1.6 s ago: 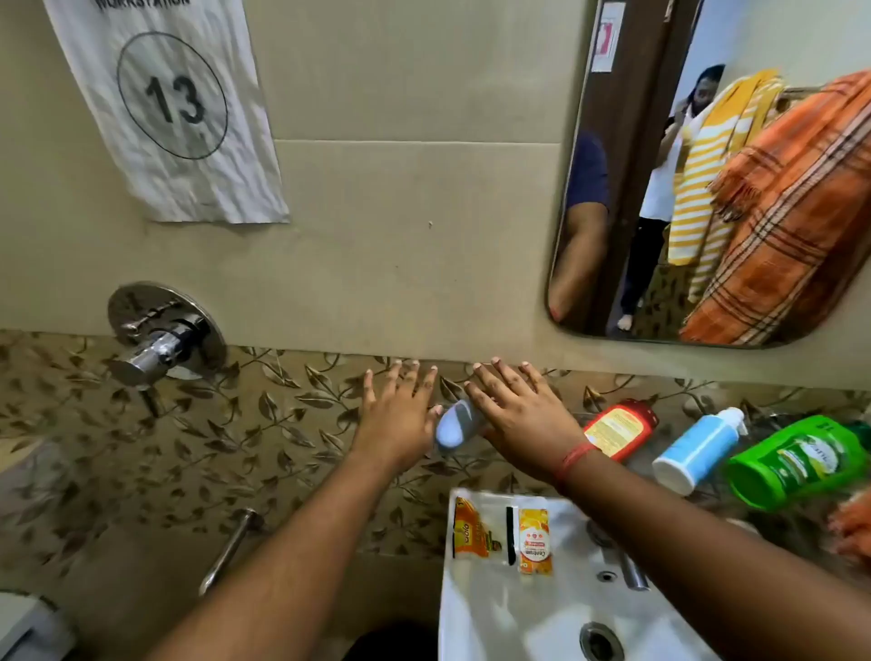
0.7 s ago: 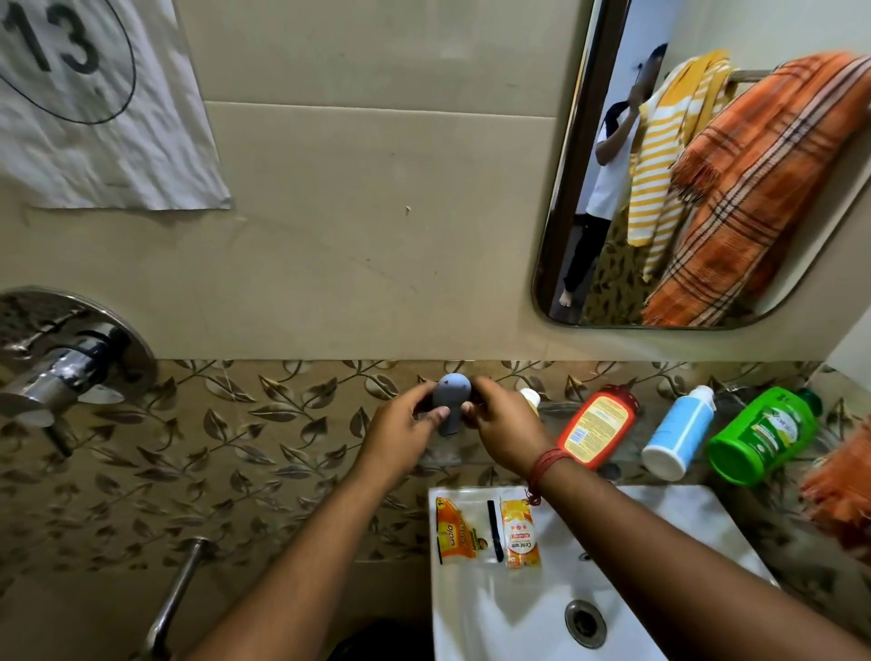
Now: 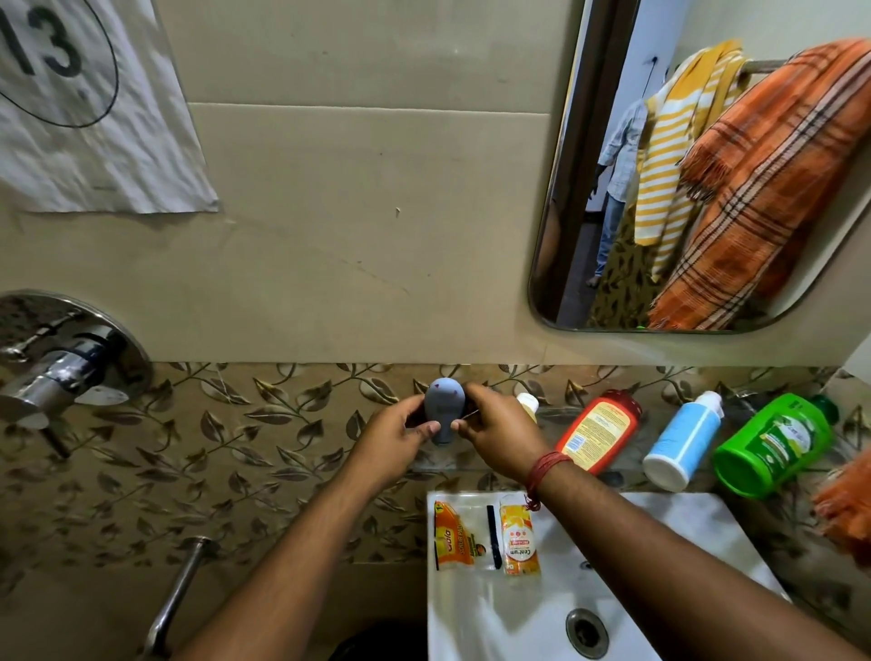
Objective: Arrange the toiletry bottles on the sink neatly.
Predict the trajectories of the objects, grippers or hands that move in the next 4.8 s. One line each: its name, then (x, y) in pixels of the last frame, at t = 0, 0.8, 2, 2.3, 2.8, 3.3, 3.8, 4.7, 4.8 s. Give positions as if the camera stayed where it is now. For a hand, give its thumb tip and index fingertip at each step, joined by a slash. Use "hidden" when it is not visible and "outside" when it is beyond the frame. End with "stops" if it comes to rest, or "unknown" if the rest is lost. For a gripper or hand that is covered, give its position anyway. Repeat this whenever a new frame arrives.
small yellow squeeze bottle: (524, 408) (507, 436) (522, 404) stops
red shampoo bottle: (599, 432) (599, 432) (599, 432) (599, 432) (604, 438) (606, 436) (616, 405) (619, 385) (619, 384)
left hand: (434, 424)/(435, 393) (517, 470)/(505, 422) (520, 425)/(512, 400) (512, 437)/(492, 401) (573, 462)/(560, 438) (579, 478)/(566, 445) (588, 444)/(605, 407) (610, 416)/(600, 386) (611, 418)/(595, 389)
right hand: (454, 419)/(449, 392) (530, 434)/(493, 399) (530, 416)/(518, 384) (555, 411)/(543, 373) (609, 471)/(591, 436) (597, 481)/(606, 439) (633, 438)/(624, 394) (636, 404)/(630, 372) (637, 408)/(632, 370)

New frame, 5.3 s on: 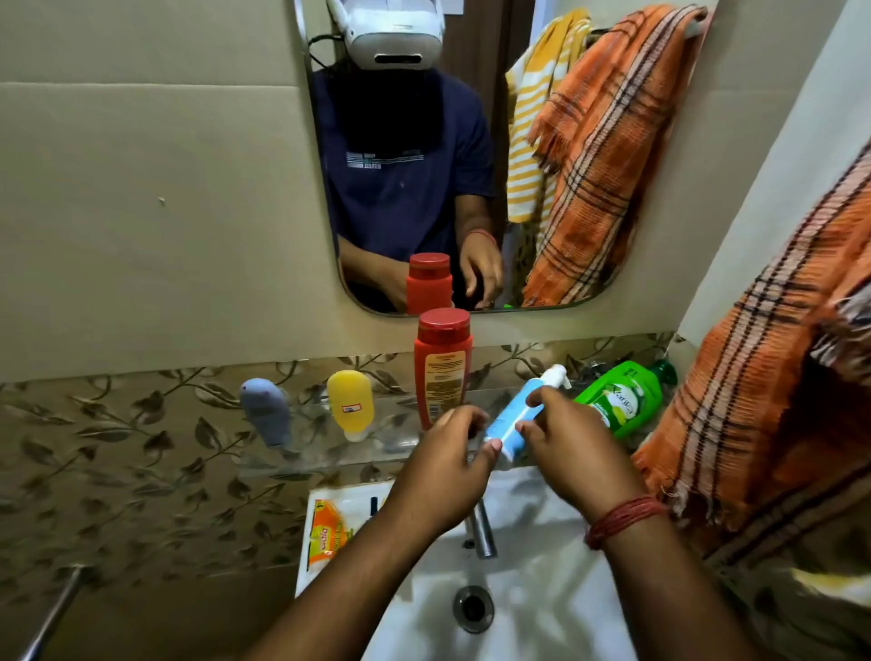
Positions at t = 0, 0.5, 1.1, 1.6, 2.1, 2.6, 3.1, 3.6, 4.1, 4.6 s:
light blue bottle with white pump: (521, 416) (513, 407) (536, 359) stops
green pump bottle: (621, 399) (621, 399) (621, 399) (621, 399) (621, 399) (605, 409) (608, 389) (619, 342) stops
left hand: (496, 433)/(490, 415) (496, 435)/(489, 403) (539, 417)/(516, 349) (521, 417)/(503, 356) (524, 413)/(490, 355) (580, 428)/(566, 400) (591, 465)/(582, 396) (621, 424)/(593, 352) (616, 424)/(593, 350) (611, 426)/(590, 352)
right hand: (519, 419)/(525, 401) (510, 450)/(515, 423) (538, 393)/(544, 358) (538, 392)/(541, 352) (540, 387)/(548, 353) (595, 421)/(627, 423) (597, 439)/(633, 406) (616, 398)/(641, 346) (619, 394)/(644, 344) (613, 395)/(634, 350)

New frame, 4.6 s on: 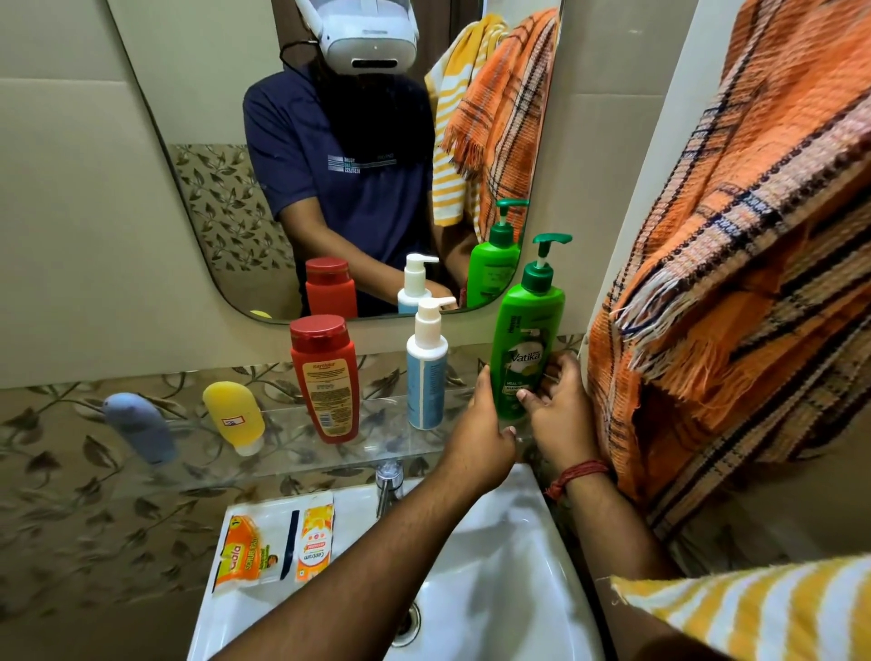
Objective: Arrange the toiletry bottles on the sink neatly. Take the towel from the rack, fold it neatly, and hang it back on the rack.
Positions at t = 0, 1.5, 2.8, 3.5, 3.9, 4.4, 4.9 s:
orange plaid towel: (728, 266) (728, 266) (767, 324) (567, 425) (449, 527) outside outside
left hand: (509, 431)/(490, 356) (550, 214)/(579, 207) outside unknown
right hand: (518, 399)/(539, 353) (642, 312)/(678, 223) outside unknown

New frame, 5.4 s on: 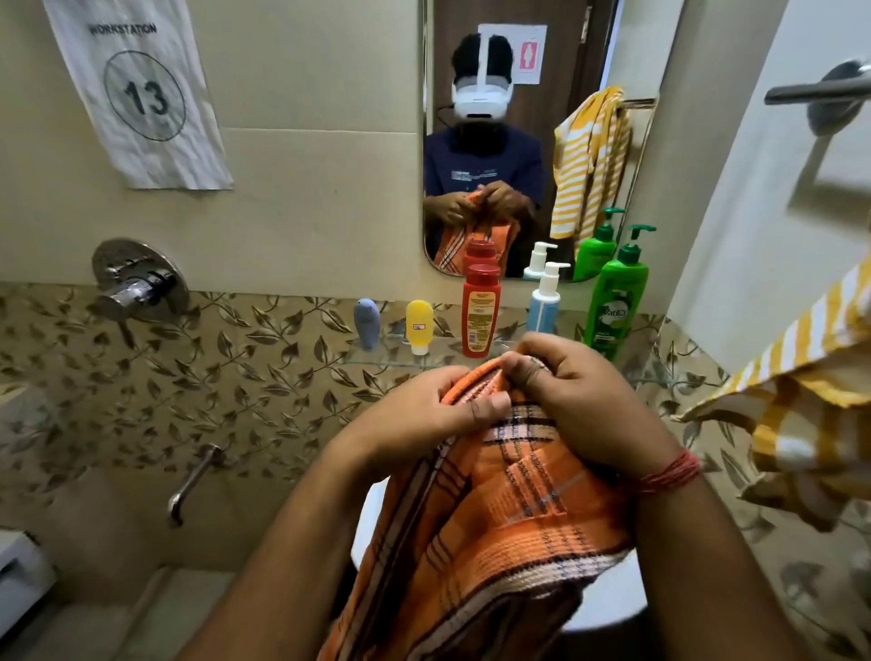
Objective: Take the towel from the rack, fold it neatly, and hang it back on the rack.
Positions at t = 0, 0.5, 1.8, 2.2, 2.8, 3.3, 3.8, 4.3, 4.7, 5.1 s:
orange plaid towel: (483, 518) (639, 461) (540, 426) (535, 446) (548, 449) (493, 452) (510, 457) (530, 417) (490, 415) (495, 450)
left hand: (509, 401)/(505, 394) (420, 399)/(445, 388) (465, 303)/(477, 313) (506, 331)/(490, 313) (498, 495)/(505, 488) (457, 290)/(464, 271) (484, 218)/(472, 229) (391, 326)/(409, 334) (377, 232)/(408, 239) (543, 304)/(518, 285)
right hand: (500, 355)/(500, 377) (663, 279)/(595, 304) unknown

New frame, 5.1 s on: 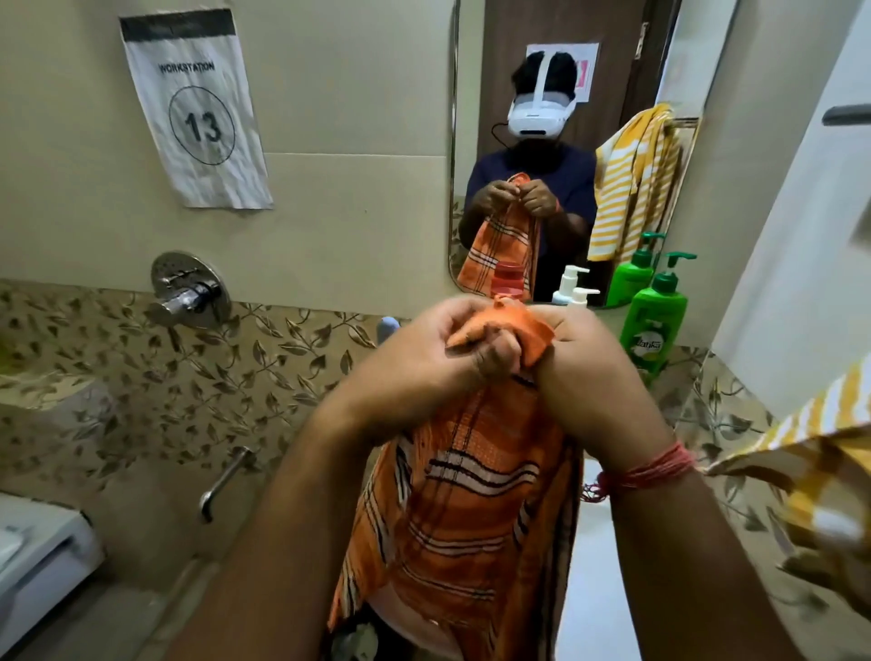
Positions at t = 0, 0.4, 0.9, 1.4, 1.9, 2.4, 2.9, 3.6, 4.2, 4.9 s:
orange plaid towel: (470, 497) (444, 453) (462, 474) (480, 477) (464, 460) (480, 485) (500, 510) (507, 504) (498, 490) (505, 474)
left hand: (531, 344)/(518, 319) (300, 255)/(303, 241) (425, 270)/(419, 300) (481, 309)/(486, 314) (522, 248)/(522, 240) (504, 307)/(487, 322) (539, 371)/(542, 355) (504, 356)/(492, 377) (493, 379)/(473, 359) (455, 331)/(459, 320)
right hand: (492, 318)/(479, 345) (517, 393)/(509, 414) (509, 396)/(497, 392) (509, 378)/(493, 375) (532, 312)/(493, 303) (524, 347)/(507, 374) (508, 346)/(502, 361) (528, 406)/(534, 399) (550, 375)/(561, 383) (554, 394)/(570, 394)

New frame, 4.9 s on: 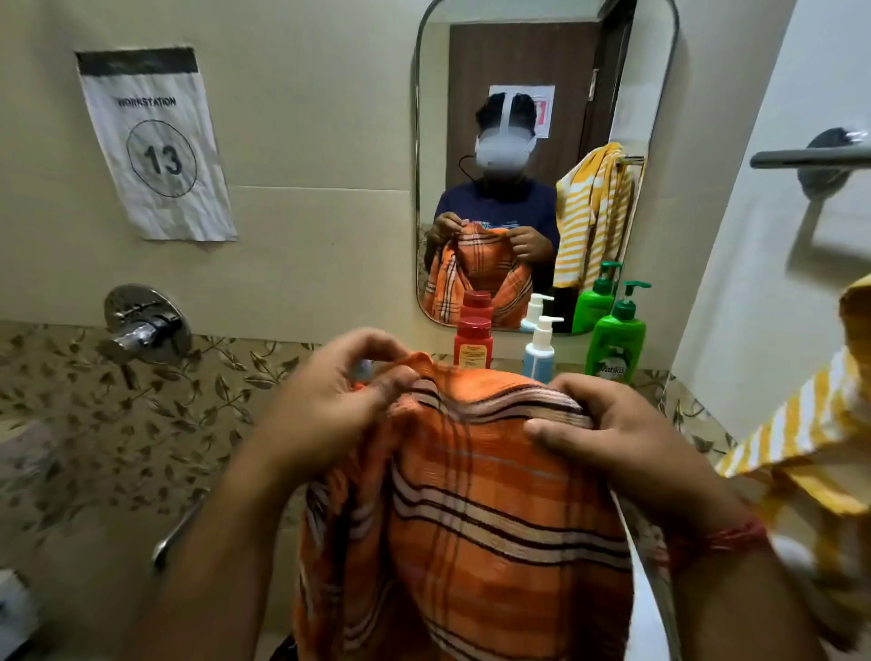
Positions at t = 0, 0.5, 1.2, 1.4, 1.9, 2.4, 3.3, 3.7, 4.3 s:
orange plaid towel: (470, 518) (471, 540) (467, 507) (459, 525) (428, 511) (416, 527) (439, 538) (453, 533) (454, 535)
left hand: (415, 370)/(420, 358) (462, 405)/(463, 399) (392, 352)/(396, 346) (418, 359)/(423, 353) (357, 342)/(359, 334) (412, 357)/(418, 351) (390, 322)/(462, 349) (445, 388)/(444, 399) (439, 355)/(450, 360)
right hand: (517, 431)/(532, 430) (493, 456)/(513, 441) (552, 442)/(557, 440) (489, 445)/(493, 420) (534, 437)/(519, 439) (488, 463)/(451, 452) (438, 431)/(452, 432) (470, 403)/(487, 413) (459, 400)/(480, 423)

